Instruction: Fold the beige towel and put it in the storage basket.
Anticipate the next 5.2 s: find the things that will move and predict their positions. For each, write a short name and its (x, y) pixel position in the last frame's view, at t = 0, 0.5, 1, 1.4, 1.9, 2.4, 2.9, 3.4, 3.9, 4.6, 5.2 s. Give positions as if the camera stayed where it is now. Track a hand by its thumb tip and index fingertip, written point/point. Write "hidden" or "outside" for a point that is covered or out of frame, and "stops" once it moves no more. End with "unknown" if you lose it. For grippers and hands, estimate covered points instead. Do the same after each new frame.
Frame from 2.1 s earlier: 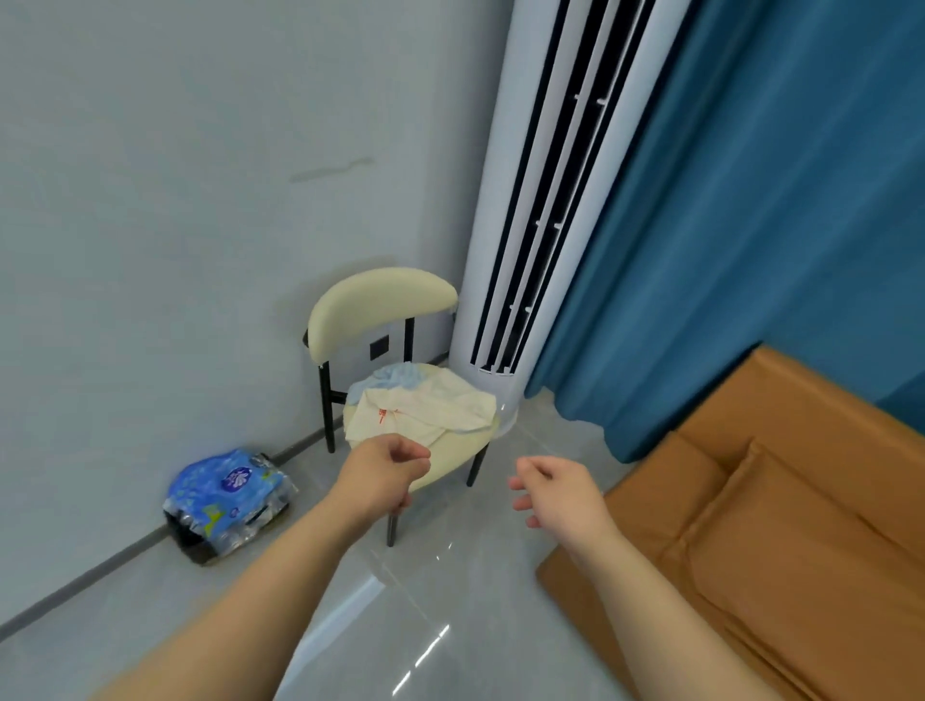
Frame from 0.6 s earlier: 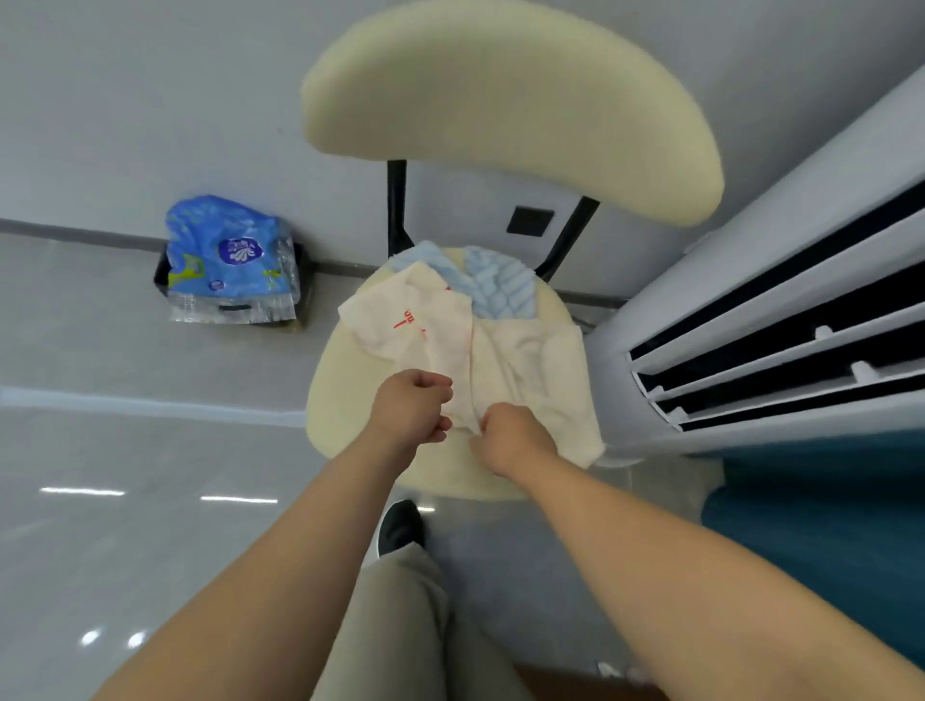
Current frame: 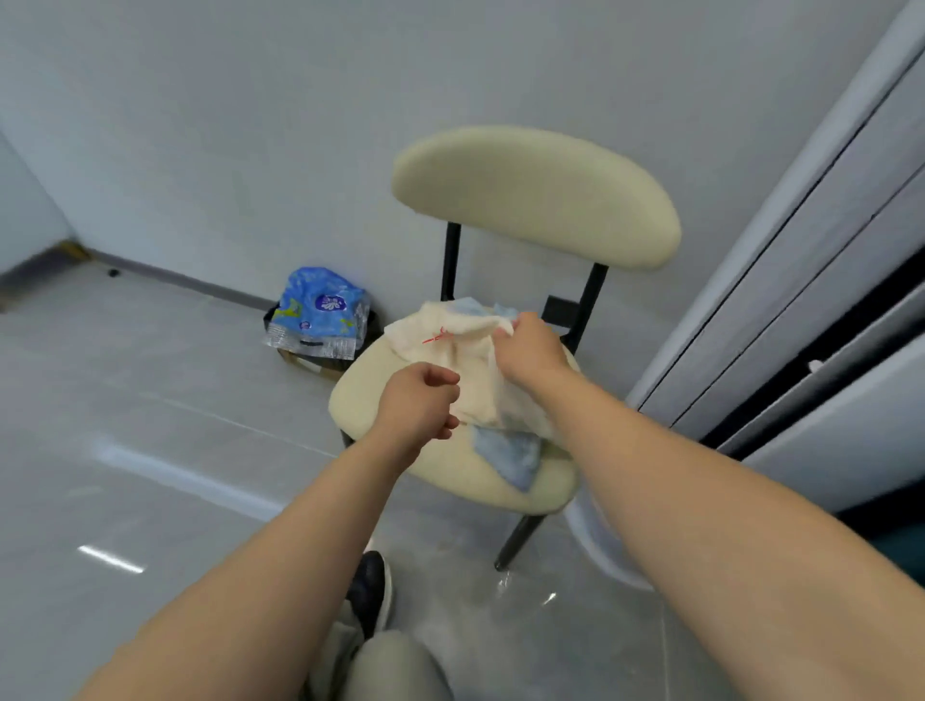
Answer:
beige towel with red print: (474, 369) (509, 297) (479, 312) (492, 297) (517, 297) (525, 302) (520, 341) (578, 308) (499, 376) (507, 359) (523, 375)
left hand: (451, 393)/(455, 385) (570, 265)/(511, 195) (517, 190)/(486, 168) (370, 172)/(370, 192) (336, 176)/(337, 209) (317, 223)/(362, 222) (688, 253)/(612, 267) (440, 204)/(445, 230) (374, 115)/(407, 153) (355, 133)/(371, 159) (413, 181)/(362, 171)
right hand: (501, 326)/(507, 332) outside/(604, 6) outside outside outside/(800, 30) (769, 12)/(706, 40) (700, 41)/(679, 5) (729, 194)/(723, 184) (722, 335)/(753, 321) (714, 357)/(730, 369) (746, 346)/(773, 346)

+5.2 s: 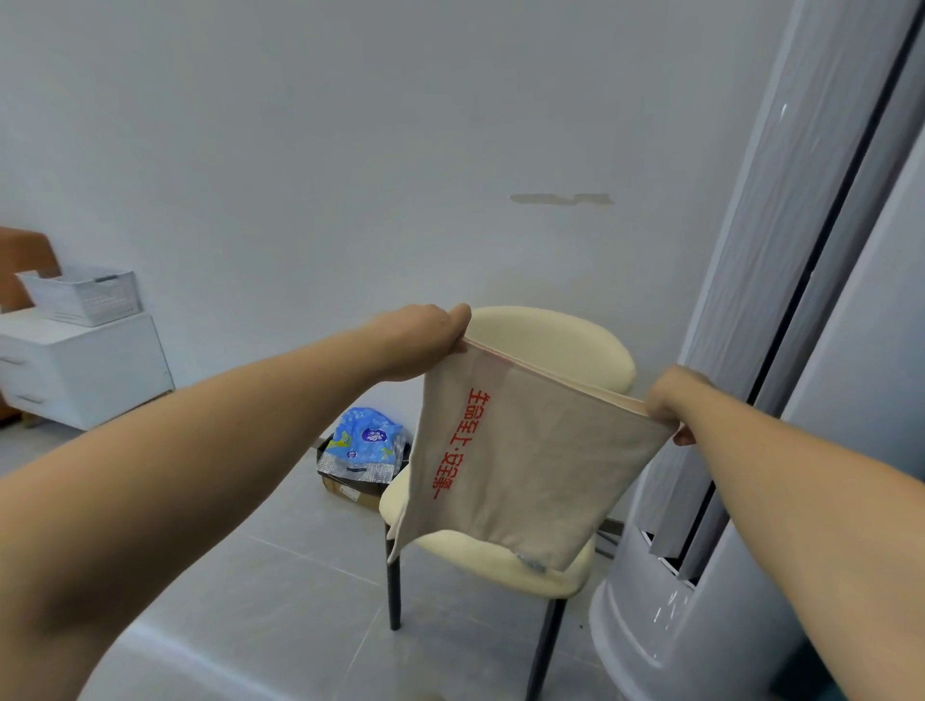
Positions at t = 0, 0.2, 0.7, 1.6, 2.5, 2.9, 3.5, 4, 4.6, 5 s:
beige towel with red print: (528, 455) (517, 451) (475, 475) (503, 444) (498, 453) (501, 463) (500, 462) (501, 472) (499, 463) (500, 458)
left hand: (464, 337)/(442, 333) (477, 337)/(467, 316) (501, 348)/(469, 320) (452, 393)/(466, 371) (402, 399)/(397, 400) (402, 385)/(400, 381) (385, 374)/(395, 359) (385, 342)/(402, 338) (384, 357)/(397, 351) (410, 350)/(404, 355)
right hand: (656, 422)/(674, 422) (635, 415)/(642, 402) (496, 353)/(481, 354) (547, 323)/(546, 330) (625, 345)/(603, 343) (633, 362)/(618, 363) (658, 373)/(644, 361) (642, 400)/(647, 401) (612, 396)/(602, 397) (617, 388)/(608, 399)

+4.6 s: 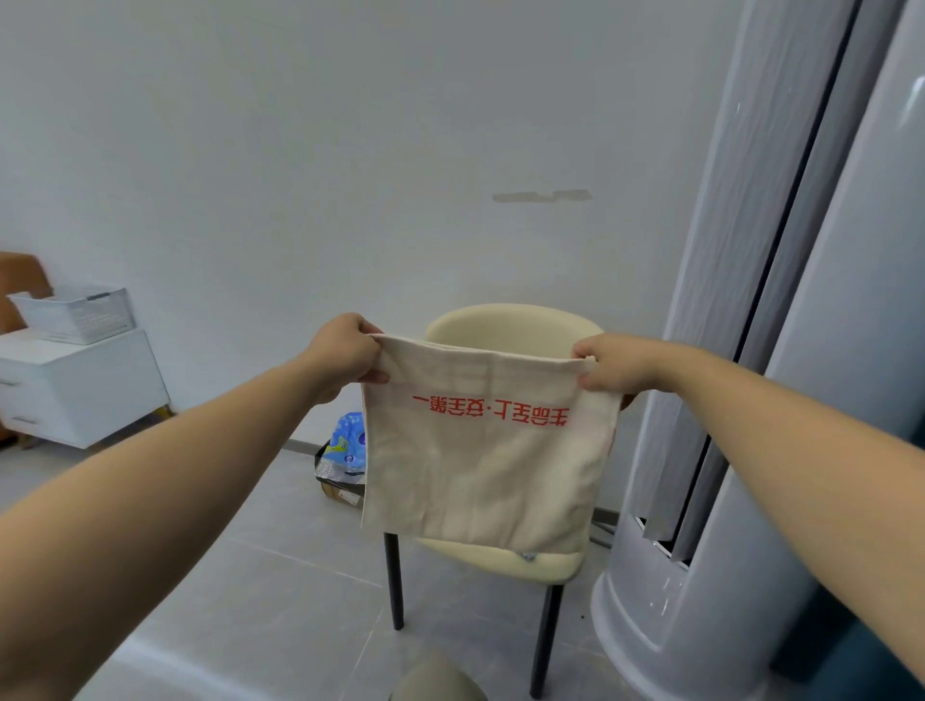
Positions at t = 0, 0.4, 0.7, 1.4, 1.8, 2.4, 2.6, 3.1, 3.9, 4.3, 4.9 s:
beige towel with red print: (484, 448) (485, 444) (488, 448) (492, 452) (488, 495) (488, 474) (469, 476) (452, 476) (472, 473) (462, 454) (475, 442)
left hand: (369, 352)/(381, 345) (394, 344)/(389, 350) (393, 343)/(390, 349) (394, 351)/(390, 358) (427, 374)/(419, 367) (497, 395)/(497, 382) (502, 407)/(489, 376) (433, 376)/(439, 369) (434, 367)/(408, 340) (474, 378)/(429, 347) (483, 419)/(461, 388)
right hand: (589, 378)/(581, 380) (595, 371)/(586, 381) (590, 363)/(587, 375) (593, 359)/(589, 369) (572, 414)/(553, 399) (522, 379)/(500, 390) (517, 379)/(496, 387) (513, 400)/(537, 416) (519, 372)/(518, 354) (460, 347)/(467, 356) (477, 321)/(483, 321)

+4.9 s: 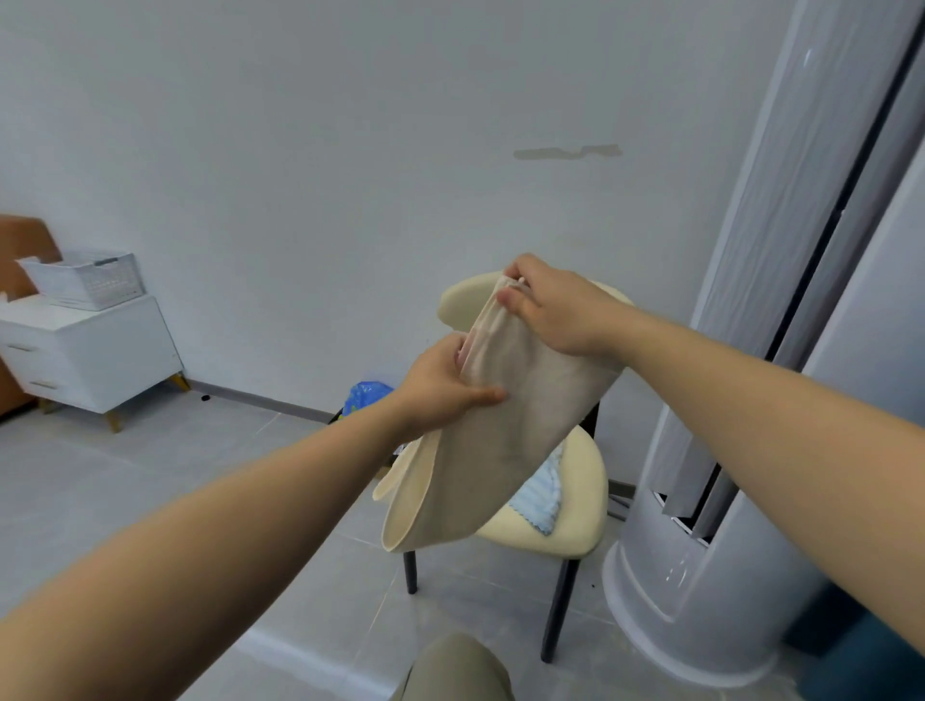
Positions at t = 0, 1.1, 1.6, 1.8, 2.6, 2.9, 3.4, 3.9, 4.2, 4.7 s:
beige towel with red print: (499, 419) (536, 391) (526, 405) (526, 405) (526, 392) (520, 391) (516, 424) (505, 431) (517, 469) (500, 536)
left hand: (507, 395)/(482, 361) (423, 456)/(408, 467) (383, 460)/(373, 458) (391, 462)/(391, 442) (409, 447)/(408, 447) (370, 385)/(385, 396) (388, 399)/(394, 408) (368, 377)/(368, 397) (400, 445)/(407, 446) (396, 488)/(397, 506)
right hand: (502, 288)/(509, 288) (579, 264)/(585, 257) (578, 278)/(590, 272) (581, 275)/(593, 270) (587, 271)/(598, 266) (601, 276)/(607, 285) (615, 317)/(613, 355) (636, 350)/(629, 367) (623, 380)/(619, 402) (609, 487)/(610, 496)

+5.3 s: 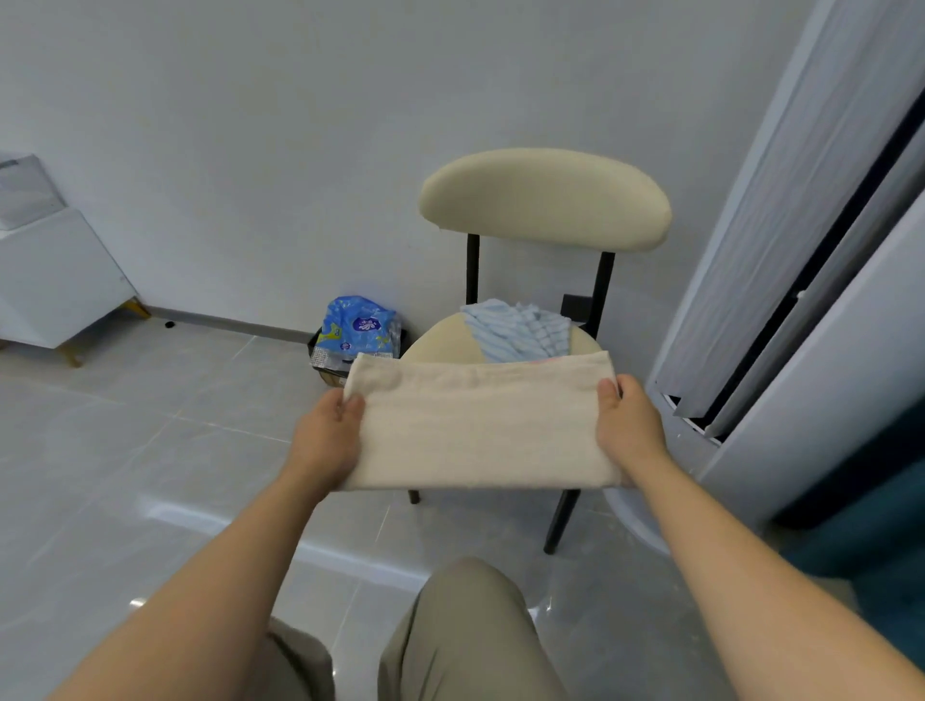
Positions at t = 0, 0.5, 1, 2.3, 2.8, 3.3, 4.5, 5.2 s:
beige towel with red print: (480, 425) (461, 422) (474, 429) (459, 452) (439, 475) (420, 466) (439, 428) (424, 461)
left hand: (354, 396)/(356, 415) (349, 408)/(361, 408) (375, 381)/(385, 405) (400, 391)/(398, 408) (424, 382)/(415, 419) (422, 458)/(430, 412) (389, 387)/(391, 378) (413, 392)/(408, 391)
right hand: (607, 381)/(604, 397) (581, 355)/(582, 364) (563, 352)/(561, 360) (504, 384)/(507, 391) (439, 419)/(450, 427) (440, 439)/(439, 425) (479, 373)/(485, 380) (456, 446)/(460, 412)

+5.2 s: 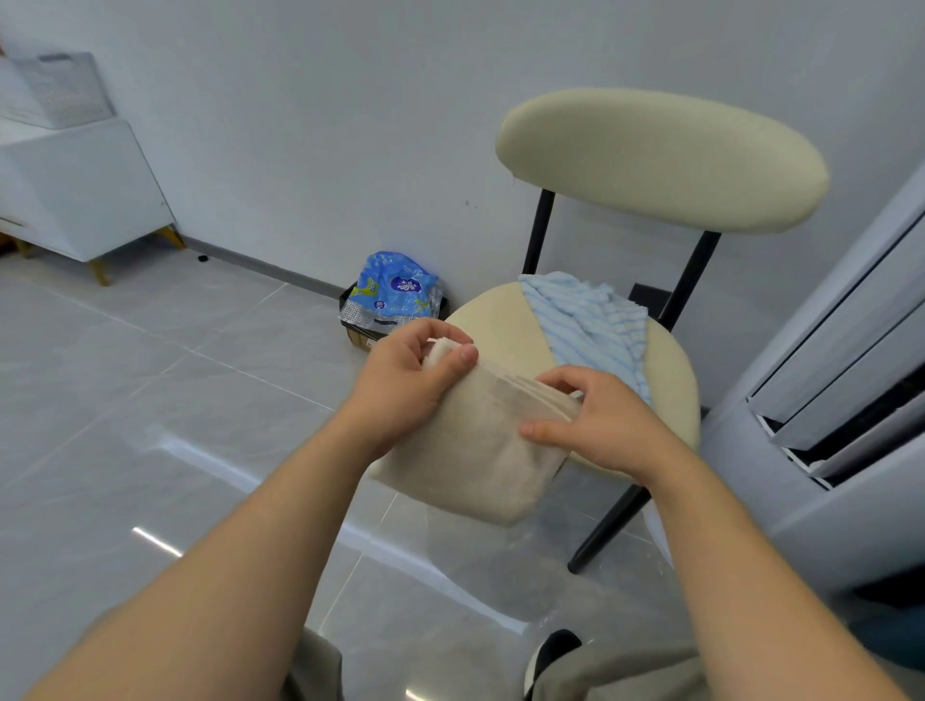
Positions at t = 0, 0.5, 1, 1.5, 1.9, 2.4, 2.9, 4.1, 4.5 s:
beige towel with red print: (474, 441) (480, 446) (487, 415) (476, 417) (477, 412) (496, 410) (527, 412) (496, 425) (506, 432)
left hand: (475, 348)/(468, 346) (504, 398)/(478, 359) (424, 420)/(444, 400) (439, 436)/(447, 443) (405, 419)/(428, 416) (406, 368)/(429, 366) (478, 398)/(482, 371) (457, 367)/(431, 344) (470, 370)/(473, 371)
right hand: (519, 430)/(527, 387) (503, 392)/(528, 399) (520, 376)/(539, 368) (500, 389)/(524, 372) (512, 377)/(534, 353) (535, 360)/(532, 358) (580, 326)/(579, 376) (550, 335)/(545, 392) (578, 331)/(551, 363)

